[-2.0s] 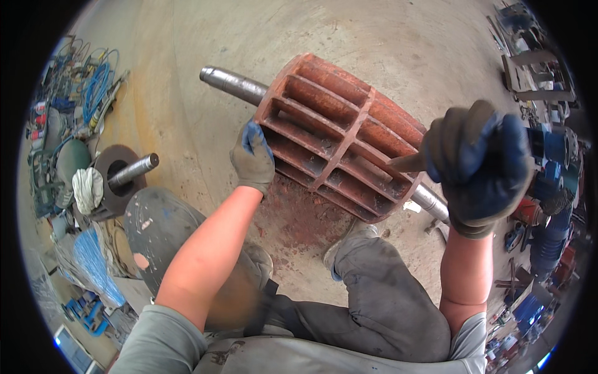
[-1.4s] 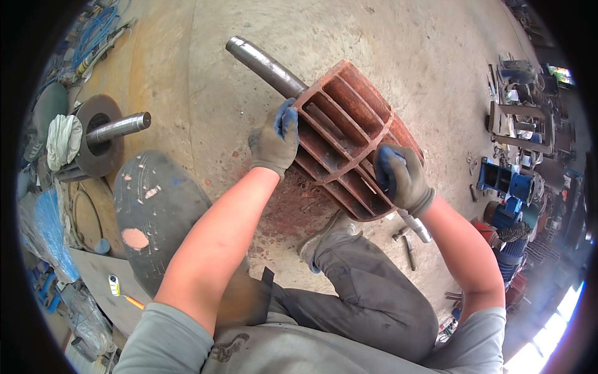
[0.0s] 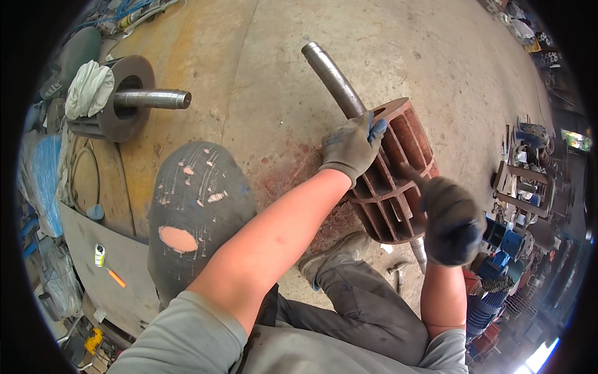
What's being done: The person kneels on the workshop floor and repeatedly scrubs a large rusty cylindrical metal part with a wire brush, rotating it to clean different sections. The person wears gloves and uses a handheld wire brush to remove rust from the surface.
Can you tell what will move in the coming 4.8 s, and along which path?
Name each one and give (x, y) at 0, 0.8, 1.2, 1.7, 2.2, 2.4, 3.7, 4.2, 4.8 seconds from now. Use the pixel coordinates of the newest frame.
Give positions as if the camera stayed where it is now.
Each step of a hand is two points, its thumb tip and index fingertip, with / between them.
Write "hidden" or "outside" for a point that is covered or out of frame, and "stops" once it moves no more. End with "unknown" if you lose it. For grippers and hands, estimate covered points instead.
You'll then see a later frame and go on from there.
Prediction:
rusty finned rotor with steel shaft: (392, 174) (399, 168) (394, 171) (390, 174) (389, 180) (387, 186) (387, 177) (391, 174) (392, 173)
pointed steel chisel: (430, 190) (403, 210) (422, 199) (414, 172) (403, 150) (388, 149) (416, 168) (409, 186) (410, 184)
left hand: (382, 121)/(368, 117) (379, 124)/(367, 116) (379, 124)/(367, 115) (378, 124)/(364, 114) (374, 127)/(364, 118) (369, 131)/(360, 119) stops
right hand: (460, 216)/(431, 219) (393, 234)/(392, 222) (456, 225)/(431, 226) (439, 160)/(410, 174) (415, 99)/(398, 124) (394, 104)/(380, 127) (445, 149)/(416, 165) (442, 170)/(412, 182) (444, 173)/(416, 182)

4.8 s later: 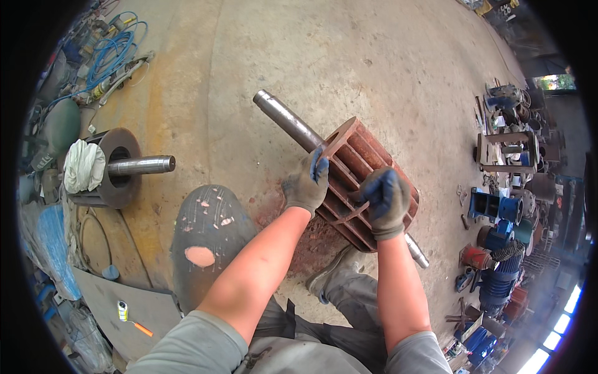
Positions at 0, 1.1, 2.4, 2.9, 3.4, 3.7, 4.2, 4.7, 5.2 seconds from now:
pointed steel chisel: (368, 194) (385, 193) (361, 201) (360, 205) (360, 192) (367, 189) (361, 180) (374, 185) (369, 182)
left hand: (327, 157)/(319, 148) (322, 160)/(314, 152) (311, 171)/(306, 162) (313, 170)/(307, 160) (308, 151)/(311, 151) (306, 141)/(313, 148) (303, 150)/(309, 154) (301, 146)/(310, 150) (301, 145)/(310, 151)
right hand: (396, 176)/(375, 190) (423, 178)/(397, 184) (390, 164)/(367, 184) (388, 172)/(365, 191) (385, 175)/(358, 183) (405, 181)/(377, 184) (395, 171)/(366, 185) (415, 185)/(390, 196) (411, 189)/(382, 197)

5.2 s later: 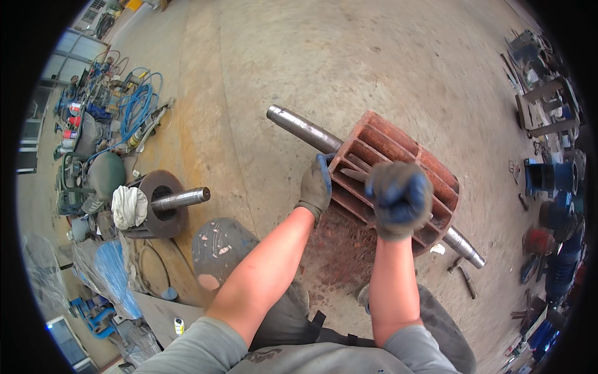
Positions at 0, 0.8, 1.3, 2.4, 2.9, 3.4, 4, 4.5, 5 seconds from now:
pointed steel chisel: (374, 180) (372, 198) (382, 172) (365, 174) (368, 169) (481, 184) (453, 221) (451, 206) (424, 210)
left hand: (319, 153)/(335, 157) (326, 149)/(339, 152) (330, 139)/(339, 143) (330, 136)/(339, 144) (329, 135)/(338, 143) (330, 134)/(337, 150) (329, 142)/(336, 143) (326, 143)/(330, 147) (329, 152)/(332, 151)
right hand: (426, 179)/(394, 195) (423, 227)/(393, 230) (434, 189)/(402, 187) (402, 189)/(376, 186) (402, 183)/(376, 185) (558, 170)/(529, 195) (490, 209)/(465, 223) (490, 188)/(464, 206) (456, 190)/(430, 211)

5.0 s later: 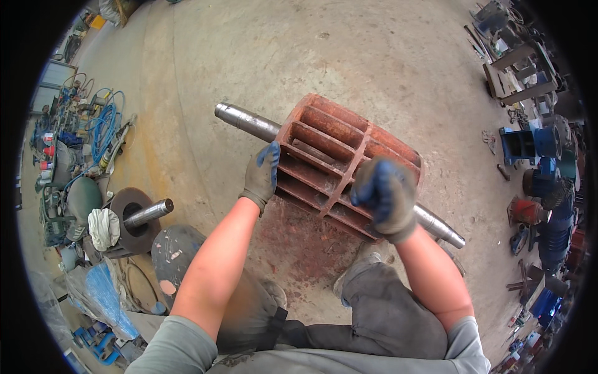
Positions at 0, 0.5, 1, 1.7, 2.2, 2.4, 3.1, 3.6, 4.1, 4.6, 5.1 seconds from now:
pointed steel chisel: (366, 194) (370, 188) (371, 186) (372, 193) (376, 194) (371, 193) (358, 218) (363, 226) (359, 214) (361, 207) (399, 223)
left hand: (274, 146)/(280, 145) (276, 148)/(282, 148) (274, 151)/(280, 155) (269, 148)/(278, 149) (271, 138)/(280, 144) (272, 136)/(280, 144) (284, 128)/(286, 141) (288, 126)/(288, 152) (289, 124)/(286, 152) (288, 126)/(287, 150) (282, 126)/(284, 142)
right hand: (401, 167)/(377, 195) (400, 141)/(378, 174) (411, 139)/(381, 174) (419, 151)/(390, 180) (434, 156)/(407, 189) (432, 160)/(407, 190) (376, 231)/(364, 229) (358, 255)/(358, 242) (372, 266)/(366, 244) (360, 229)/(365, 222) (397, 225)/(397, 216)

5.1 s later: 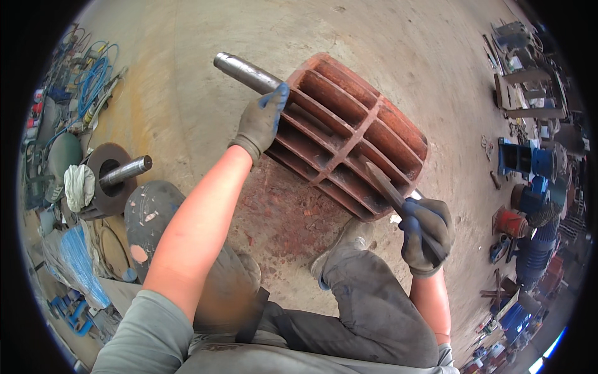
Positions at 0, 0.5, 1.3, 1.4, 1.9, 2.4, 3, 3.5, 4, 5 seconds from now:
pointed steel chisel: (402, 206) (385, 195) (406, 204) (391, 192) (407, 199) (385, 192) (393, 189) (409, 196) (398, 188) (403, 186)
left hand: (287, 85)/(283, 104) (283, 83)/(280, 103) (279, 82)/(277, 107) (279, 82)/(280, 104) (274, 83)/(277, 100) (272, 81)/(278, 94) (271, 83)/(277, 95) (269, 82)/(276, 90) (269, 81)/(275, 91) (269, 84)/(275, 96)
right hand: (399, 209)/(401, 198) (386, 205)/(388, 196) (399, 203)/(406, 194) (392, 200)/(397, 191) (397, 196)/(402, 185) (378, 197)/(382, 182) (397, 193)/(395, 180) (404, 188)/(402, 175) (401, 191)/(398, 179) (429, 186)/(410, 181)

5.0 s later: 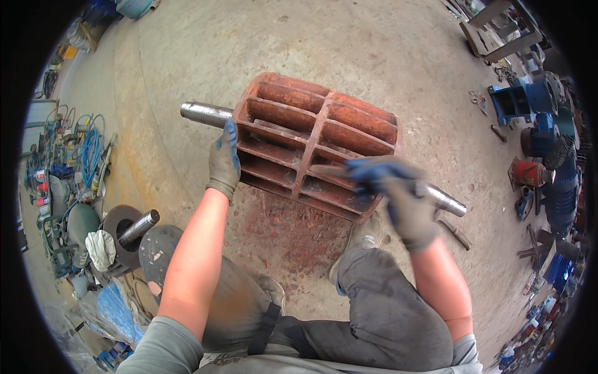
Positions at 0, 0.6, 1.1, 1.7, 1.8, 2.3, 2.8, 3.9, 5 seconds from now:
pointed steel chisel: (366, 178) (391, 174) (363, 179) (370, 189) (354, 183) (376, 188) (373, 180) (359, 184) (403, 138)
right hand: (395, 169)/(373, 170) (408, 165)/(387, 173) (382, 173)/(366, 185) (365, 181)/(351, 189) (357, 176)/(344, 187) (381, 180)/(362, 184) (370, 167)/(353, 173) (338, 179)/(333, 178) (504, 112)/(415, 125)

